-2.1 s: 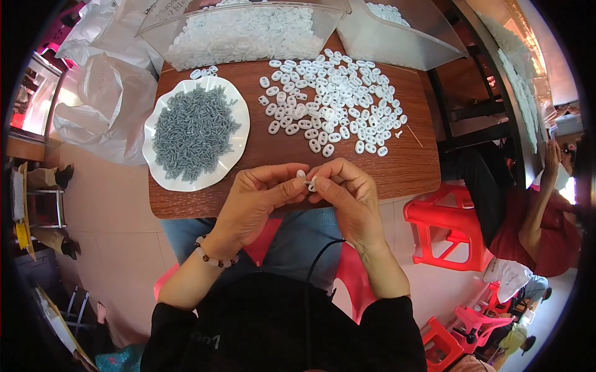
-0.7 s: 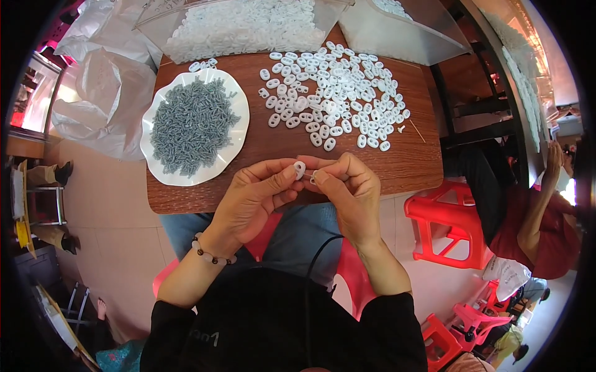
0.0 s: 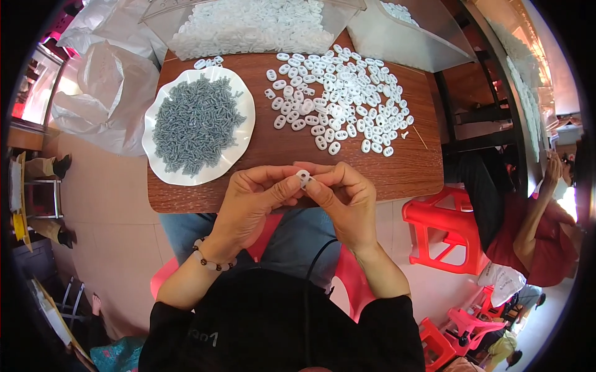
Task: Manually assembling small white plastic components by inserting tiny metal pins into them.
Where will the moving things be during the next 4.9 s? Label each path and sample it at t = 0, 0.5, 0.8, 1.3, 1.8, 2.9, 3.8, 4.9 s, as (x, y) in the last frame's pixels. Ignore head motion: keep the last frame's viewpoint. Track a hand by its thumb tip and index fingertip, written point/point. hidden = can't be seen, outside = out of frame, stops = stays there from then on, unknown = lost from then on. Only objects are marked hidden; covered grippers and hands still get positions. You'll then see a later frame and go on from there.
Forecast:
white oval plastic piece: (303, 178) (308, 192) (310, 197) (312, 196) (314, 199) (310, 177) (352, 123) hidden
white oval plastic piece with pin: (308, 183) (312, 201) (314, 205) (314, 203) (315, 204) (311, 179) (352, 125) hidden
left hand: (290, 180)/(299, 171) (295, 194)/(304, 187) (297, 200)/(306, 195) (300, 199)/(308, 198) (304, 202)/(311, 201) (290, 170)/(306, 181) (291, 164)/(306, 173) (292, 165)/(309, 172)
right hand: (313, 183)/(314, 184) (319, 202)/(299, 170) (316, 214)/(293, 182) (315, 210)/(298, 185) (313, 211)/(298, 185) (334, 183)/(302, 160) (353, 129)/(342, 120) (331, 124)/(330, 123)

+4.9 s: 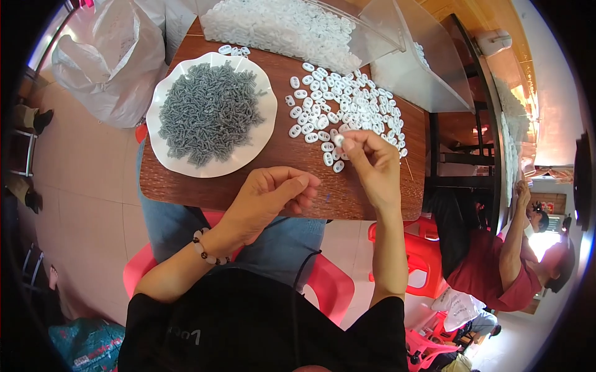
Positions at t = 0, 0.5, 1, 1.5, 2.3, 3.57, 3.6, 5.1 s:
white oval plastic piece: (339, 140) (320, 198) (312, 188) (308, 187) (294, 185) hidden hidden hidden
left hand: (304, 176)/(316, 185) (308, 185)/(318, 199) (306, 190)/(312, 179) (306, 184)/(307, 186) (295, 178)/(296, 179) (263, 92)/(257, 86) (263, 91)/(256, 85) (303, 162)/(297, 169)
right hand: (343, 144)/(340, 142) (324, 201)/(325, 188) (317, 199)/(318, 195) (336, 112)/(339, 107) (331, 110)/(334, 106) (335, 157)/(338, 155) (334, 157)/(337, 155) (310, 171)/(308, 155)

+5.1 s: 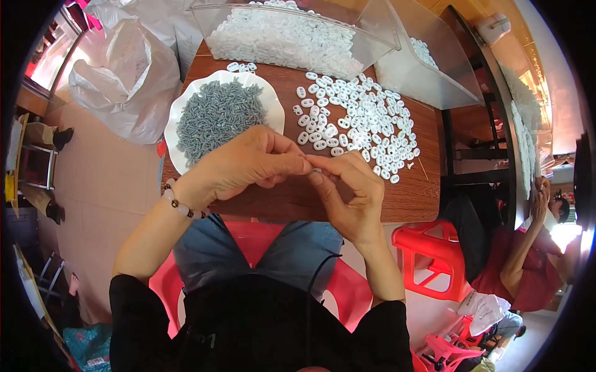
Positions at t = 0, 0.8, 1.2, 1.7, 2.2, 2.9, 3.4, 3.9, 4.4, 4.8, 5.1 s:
white oval plastic piece: hidden (300, 177) (298, 173) (296, 179) (295, 185) (284, 184) (287, 184) (305, 201) stops
white oval plastic piece: hidden hidden hidden hidden hidden hidden (350, 175) (337, 200) (334, 204) (331, 205) (328, 204)
small gray pin: (316, 170) (324, 175) (325, 173) (325, 179) (318, 178) (308, 176) (310, 179) (329, 204) (328, 206) stops
left hand: (309, 167)/(305, 174) (322, 172)/(322, 183) (317, 172)/(316, 173) (315, 182)/(317, 177) (320, 184)/(319, 180) (302, 175)/(305, 180) (305, 178)/(307, 185) (326, 202)/(325, 208) (321, 205)/(317, 208) stops
right hand: (318, 175)/(313, 160) (331, 183)/(333, 178) (328, 182)/(329, 177) (331, 184)/(326, 180) (324, 186)/(321, 183) (322, 175)/(324, 168) (335, 173)/(336, 171) (339, 203)/(336, 197) (339, 203)/(338, 201) (335, 204)/(334, 202) (333, 204)/(333, 202)

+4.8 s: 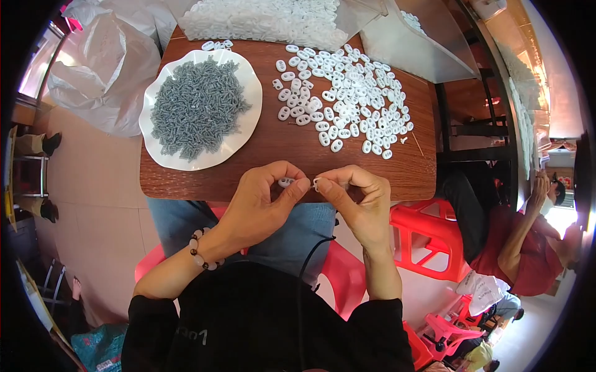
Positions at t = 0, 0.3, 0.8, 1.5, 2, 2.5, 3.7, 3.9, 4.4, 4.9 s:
white oval plastic piece: (286, 182) (284, 183) (283, 184) (281, 182) (280, 183) (281, 183) (304, 173) stops
white oval plastic piece: (318, 184) (314, 183) (310, 181) (307, 183) (308, 183) (308, 182) (328, 182) (330, 181) (322, 185) (321, 189)
small gray pin: (312, 186) (310, 184) (306, 181) (305, 180) hidden hidden (322, 180) (322, 179) (316, 179) (313, 184)
left hand: (306, 186)/(301, 187) (305, 187)/(299, 189) (304, 184)/(297, 186) (302, 180)/(295, 184) (303, 182)/(295, 185) (302, 182)/(295, 184) (294, 173)/(305, 163) (300, 179)/(310, 169) (292, 174)/(303, 166) (293, 176)/(304, 169)
right hand: (321, 183)/(321, 181) (319, 183)/(319, 181) (314, 186)/(314, 182) (311, 187)/(311, 183) (313, 184)/(312, 181) (312, 184)/(311, 181) (337, 182)/(333, 177) (336, 182)/(333, 175) (329, 186)/(326, 184) (326, 190)/(326, 194)

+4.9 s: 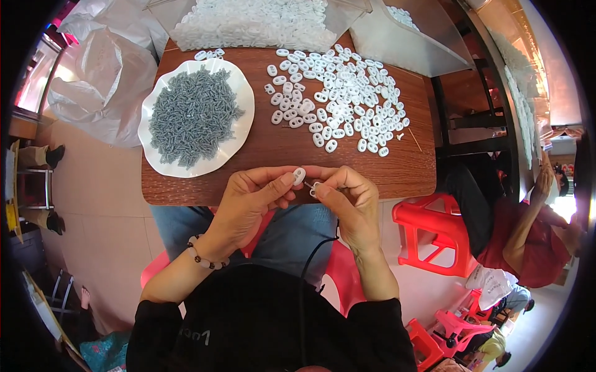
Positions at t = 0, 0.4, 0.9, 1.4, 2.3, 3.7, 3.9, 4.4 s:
white oval plastic piece: (298, 176) (300, 178) (302, 185) (309, 199) (310, 208) (306, 211) (307, 210) (303, 191)
white oval plastic piece: (316, 190) (314, 189) (308, 191) (313, 206) (313, 213) (308, 213) (308, 212) (304, 193)
left hand: (287, 178)/(299, 170) (288, 182)/(299, 171) (296, 189)/(304, 178) (297, 203)/(304, 193) (300, 208)/(306, 209) (303, 210)/(305, 214) (304, 210)/(307, 214) (293, 186)/(305, 198)
right hand: (321, 190)/(321, 194) (320, 190)/(321, 193) (314, 195)/(314, 190) (313, 215)/(298, 179) (312, 221)/(300, 192) (295, 222)/(292, 196) (297, 219)/(293, 196) (309, 201)/(296, 171)

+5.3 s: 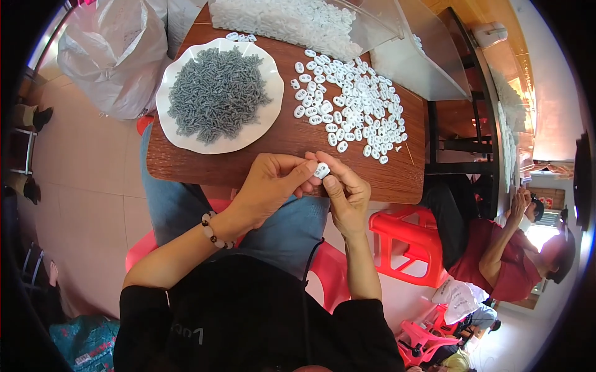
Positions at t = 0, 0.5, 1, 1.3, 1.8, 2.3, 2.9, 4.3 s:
white oval plastic piece: (321, 170) (320, 171) (443, 82) hidden hidden hidden hidden hidden
white oval plastic piece: (322, 172) (321, 172) (443, 84) hidden hidden hidden hidden hidden
white oval plastic piece: (315, 120) (315, 120) (315, 120) (315, 120) (315, 120) (316, 120) (314, 163) (292, 170)
left hand: (315, 165)/(319, 181) (314, 164)/(317, 181) (303, 165)/(308, 182) (302, 166)/(307, 183) (305, 166)/(310, 183) (305, 164)/(314, 173) (299, 157)/(312, 168) (286, 170)/(294, 168)
right hand: (327, 178)/(320, 155) (324, 177)/(318, 158) (446, 83)/(445, 72) (432, 72)/(432, 66) (325, 127)/(323, 115) (323, 128)/(325, 119) (326, 165)/(322, 154) (315, 128)/(313, 119)

